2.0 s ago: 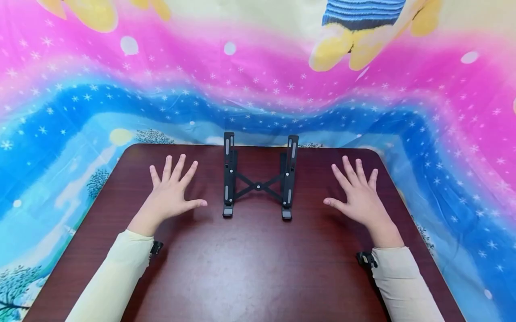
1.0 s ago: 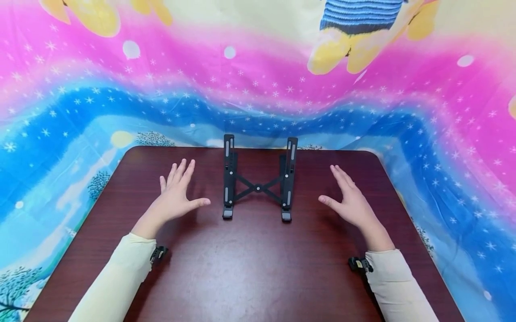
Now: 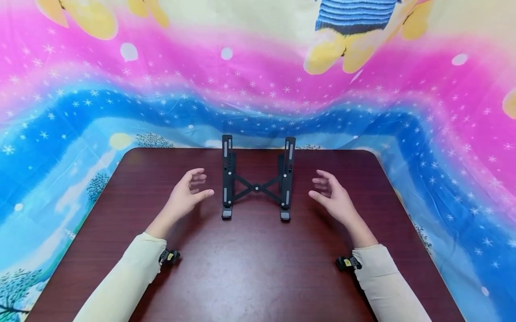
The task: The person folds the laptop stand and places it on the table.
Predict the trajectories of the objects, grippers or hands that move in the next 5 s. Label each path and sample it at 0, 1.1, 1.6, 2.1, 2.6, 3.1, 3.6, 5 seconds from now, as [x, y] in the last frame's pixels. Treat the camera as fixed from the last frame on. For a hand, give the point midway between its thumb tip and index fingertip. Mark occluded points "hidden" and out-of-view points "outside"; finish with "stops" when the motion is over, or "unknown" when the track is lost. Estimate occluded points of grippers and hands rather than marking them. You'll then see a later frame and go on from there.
left hand: [210, 180] [225, 184] [226, 184] [228, 184] [227, 184] [228, 183] [229, 184] [234, 184]
right hand: [315, 181] [297, 186] [292, 186] [291, 186] [290, 186] [290, 185] [290, 186] [281, 185]

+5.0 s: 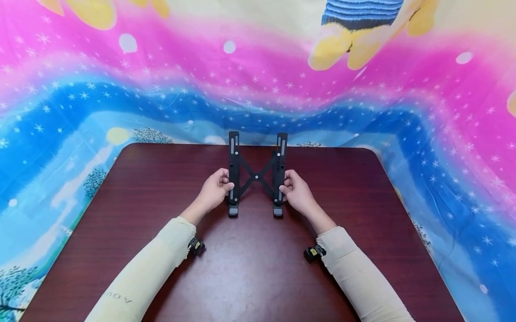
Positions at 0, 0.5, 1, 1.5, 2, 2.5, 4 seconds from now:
left hand: [235, 182] [238, 181] [243, 181] [248, 181] [251, 181] [255, 182] [261, 181]
right hand: [283, 182] [280, 182] [279, 182] [276, 183] [276, 183] [274, 183] [270, 183]

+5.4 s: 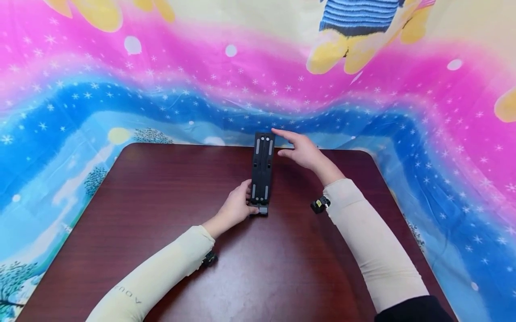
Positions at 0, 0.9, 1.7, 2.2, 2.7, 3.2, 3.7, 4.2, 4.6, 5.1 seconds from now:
black folding laptop stand: [262, 173] [275, 176] [276, 176] [274, 175] [278, 178] [275, 181] stops
left hand: [258, 194] [261, 192] [260, 199] [258, 201] [255, 198] [251, 195] [248, 192] [261, 183] [282, 164] [303, 155]
right hand: [277, 141] [293, 145] [294, 147] [290, 145] [297, 151] [296, 155] [295, 158] [301, 159] [308, 169] [316, 181]

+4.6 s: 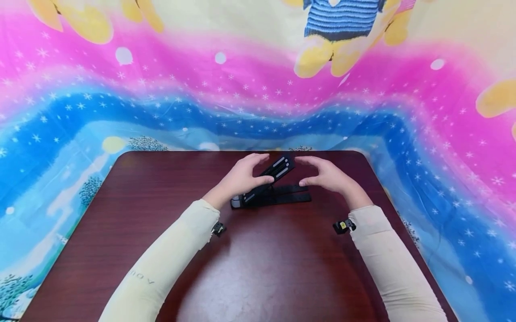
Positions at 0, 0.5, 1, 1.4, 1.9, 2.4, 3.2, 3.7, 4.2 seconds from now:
left hand: [275, 166] [294, 157] [297, 159] [296, 159] [296, 160] [294, 161] [290, 160] [287, 160] [283, 162]
right hand: [300, 171] [310, 182] [310, 189] [308, 190] [307, 195] [307, 200] [302, 205] [300, 206] [296, 207]

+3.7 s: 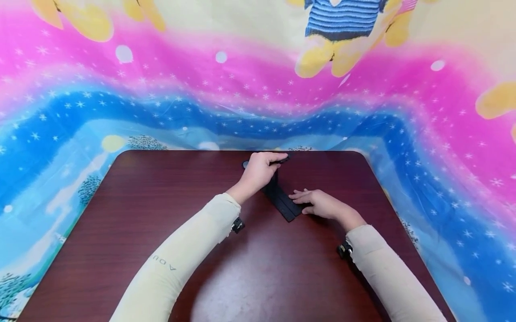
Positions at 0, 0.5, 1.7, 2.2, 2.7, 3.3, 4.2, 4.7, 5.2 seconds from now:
left hand: [287, 160] [283, 161] [280, 164] [277, 163] [270, 163] [267, 164] [256, 171] [260, 180] [261, 182]
right hand: [299, 206] [296, 207] [286, 209] [282, 209] [275, 210] [276, 203] [279, 183] [276, 182] [275, 184]

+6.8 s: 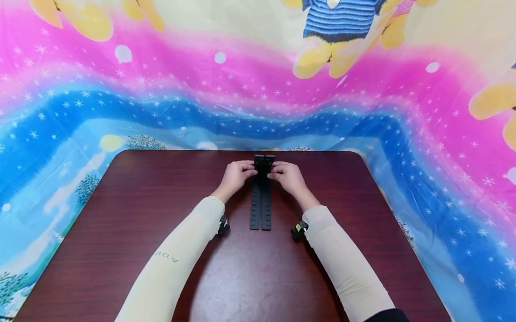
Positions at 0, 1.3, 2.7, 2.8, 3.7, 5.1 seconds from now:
left hand: [260, 170] [258, 160] [260, 171] [260, 172] [260, 182] [259, 192]
right hand: [271, 174] [273, 167] [273, 172] [273, 172] [270, 183] [270, 194]

